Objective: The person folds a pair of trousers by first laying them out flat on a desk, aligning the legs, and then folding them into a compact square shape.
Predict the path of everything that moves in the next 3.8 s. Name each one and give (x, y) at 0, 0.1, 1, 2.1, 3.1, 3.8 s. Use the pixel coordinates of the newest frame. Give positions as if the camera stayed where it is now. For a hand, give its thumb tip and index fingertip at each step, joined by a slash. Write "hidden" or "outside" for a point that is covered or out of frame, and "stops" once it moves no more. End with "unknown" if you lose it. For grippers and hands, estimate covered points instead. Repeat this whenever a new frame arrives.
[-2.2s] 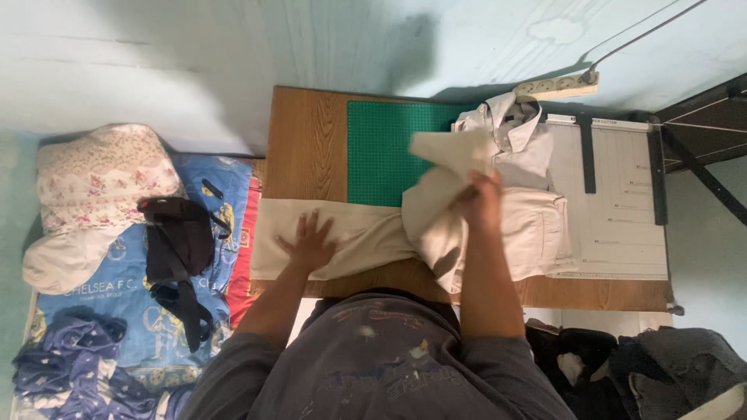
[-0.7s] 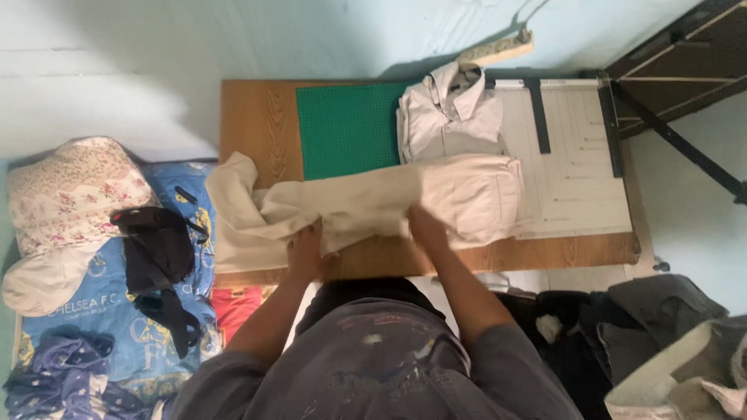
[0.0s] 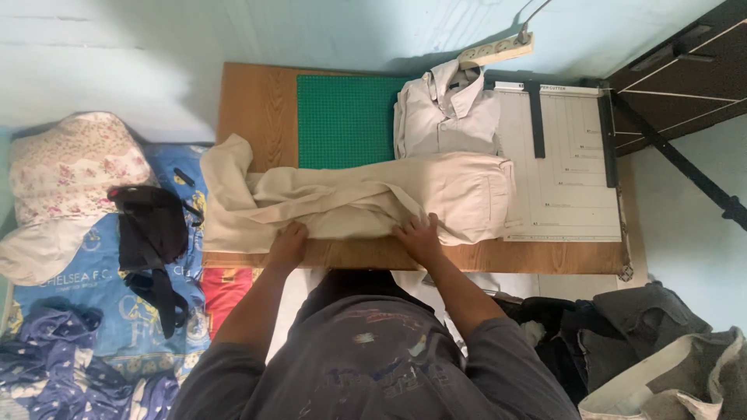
beige trousers: (362, 203) (361, 202) (359, 209) (360, 217) (367, 214) (375, 217)
left hand: (304, 239)/(307, 231) (305, 245)/(304, 238) (266, 232)/(271, 224) (211, 244)/(198, 243) (223, 201)/(216, 194) (190, 237)/(170, 229)
right hand: (405, 235)/(396, 226) (410, 244)/(400, 234) (411, 255)/(404, 242) (399, 243)/(412, 247) (398, 235)/(410, 243) (400, 234)/(409, 236)

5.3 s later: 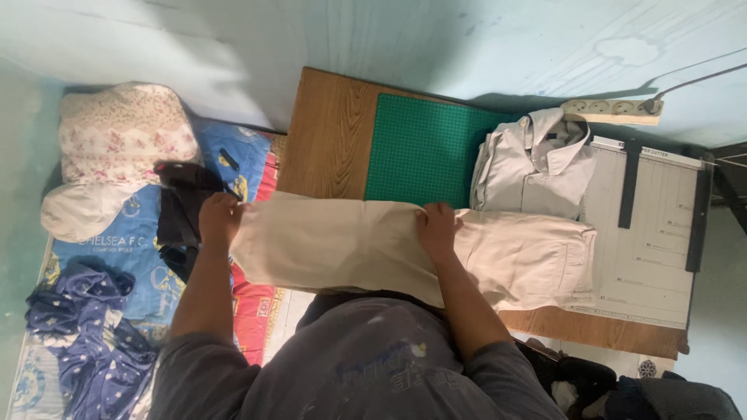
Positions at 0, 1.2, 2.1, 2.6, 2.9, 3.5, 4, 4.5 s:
beige trousers: (411, 250) (420, 273) (423, 273) (427, 273) (437, 274) (448, 269) (442, 272) (449, 273)
left hand: (249, 205)/(239, 207) (260, 270)/(263, 274) (246, 269)/(220, 271) (425, 334)/(433, 317) (448, 341)/(447, 323) (461, 347)/(454, 291) (438, 304)/(435, 274) (427, 278)/(426, 256)
right hand: (420, 215)/(425, 206) (453, 318)/(485, 304) (476, 328)/(476, 329) (524, 323)/(515, 324) (575, 300)/(565, 297) (600, 313)/(596, 306) (615, 304)/(615, 307) (599, 278)/(630, 282)

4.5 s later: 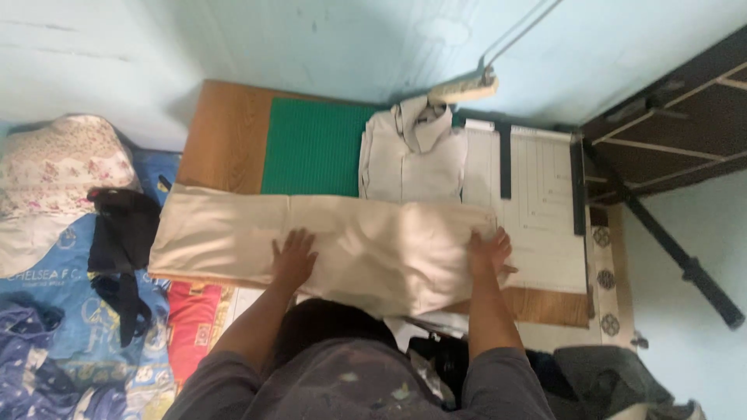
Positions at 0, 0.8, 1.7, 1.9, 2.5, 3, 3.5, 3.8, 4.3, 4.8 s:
beige trousers: (336, 246) (326, 244) (323, 250) (322, 256) (321, 262) (330, 260) (321, 249) (325, 246) (313, 246) (318, 247)
left hand: (316, 254)/(313, 233) (311, 248)/(308, 225) (249, 247)/(257, 222) (246, 237)/(248, 218) (214, 228)/(192, 201) (157, 251)/(156, 271) (138, 249)/(129, 254) (138, 236)/(130, 243) (127, 229)/(123, 224) (144, 226)/(132, 227)
right hand: (474, 231)/(504, 231) (452, 226)/(478, 209) (310, 279)/(303, 254) (300, 299)/(295, 264) (303, 319)/(307, 300) (309, 307)/(313, 298) (295, 288)/(302, 279) (288, 228)/(289, 211) (294, 205)/(296, 206) (283, 225)/(287, 213)

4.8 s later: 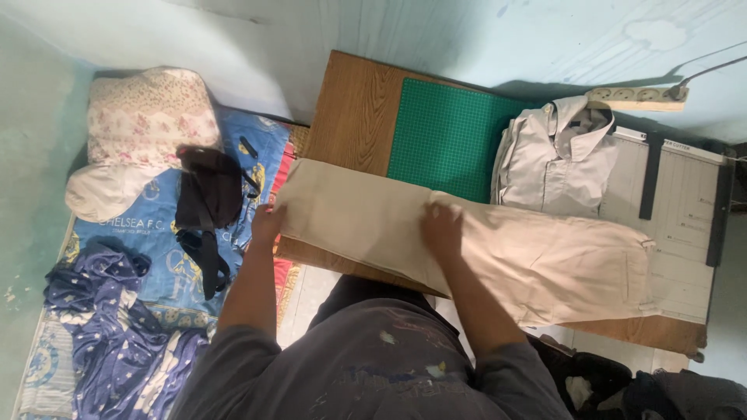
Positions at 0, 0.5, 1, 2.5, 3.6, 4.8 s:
beige trousers: (460, 246) (461, 251) (460, 254) (457, 256) (456, 250) (525, 266)
left hand: (286, 197)/(272, 197) (284, 214)/(274, 216) (272, 222)/(264, 224) (417, 260)/(424, 240) (298, 199)/(293, 207) (452, 256)/(452, 246)
right hand: (423, 218)/(429, 206) (432, 289)/(426, 273) (444, 305)/(443, 288) (432, 270)/(443, 248) (417, 275)/(434, 237) (483, 249)/(491, 225)

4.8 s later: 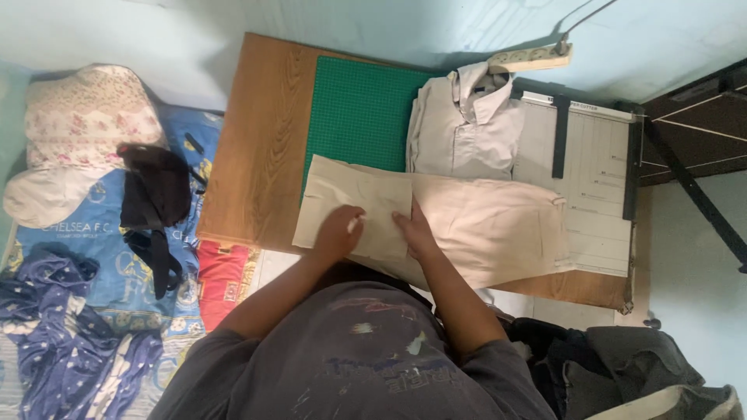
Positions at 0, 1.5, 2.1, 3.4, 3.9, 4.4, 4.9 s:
beige trousers: (434, 226) (454, 238) (454, 238) (353, 202) (376, 200) (390, 217) (401, 223)
left hand: (362, 222)/(363, 213) (373, 251)/(378, 215) (360, 217)/(352, 213) (245, 176)/(239, 173) (313, 192)/(308, 183) (408, 233)/(405, 219) (397, 246)/(396, 219)
right hand: (395, 214)/(404, 192) (490, 222)/(494, 217) (481, 239)/(486, 239) (347, 221)/(350, 192) (340, 223)/(346, 192) (407, 211)/(400, 209) (447, 228)/(447, 214)

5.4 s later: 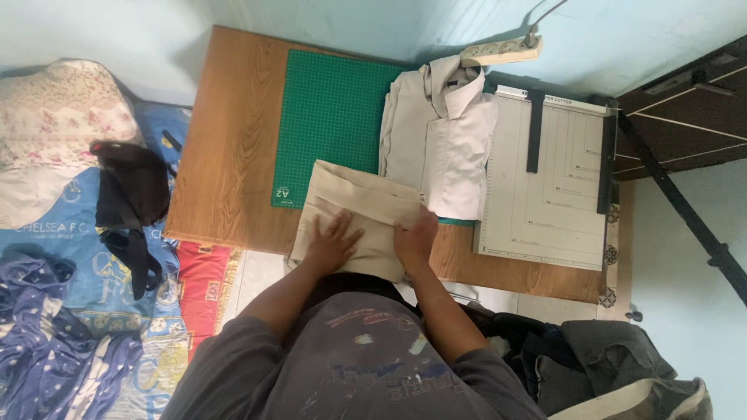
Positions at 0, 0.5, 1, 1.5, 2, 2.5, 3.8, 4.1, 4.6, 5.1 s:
beige trousers: (362, 222) (365, 222) (368, 217) (356, 217) (348, 215) (356, 226) stops
left hand: (356, 251)/(362, 229) (317, 240)/(301, 223) (321, 236)/(305, 225) (311, 233)/(304, 220) (310, 246)/(296, 233) (351, 278)/(356, 256) (392, 290)/(395, 288) (393, 295)/(394, 293) (389, 297)/(394, 280) (393, 295)/(393, 295)
right hand: (399, 223)/(419, 205) (340, 189)/(341, 176) (323, 165)/(330, 161) (336, 126)/(338, 128) (350, 173)/(352, 167) (398, 211)/(404, 205) (423, 191)/(423, 190) (428, 187)/(426, 186) (419, 201)/(428, 197) (425, 188)/(428, 189)

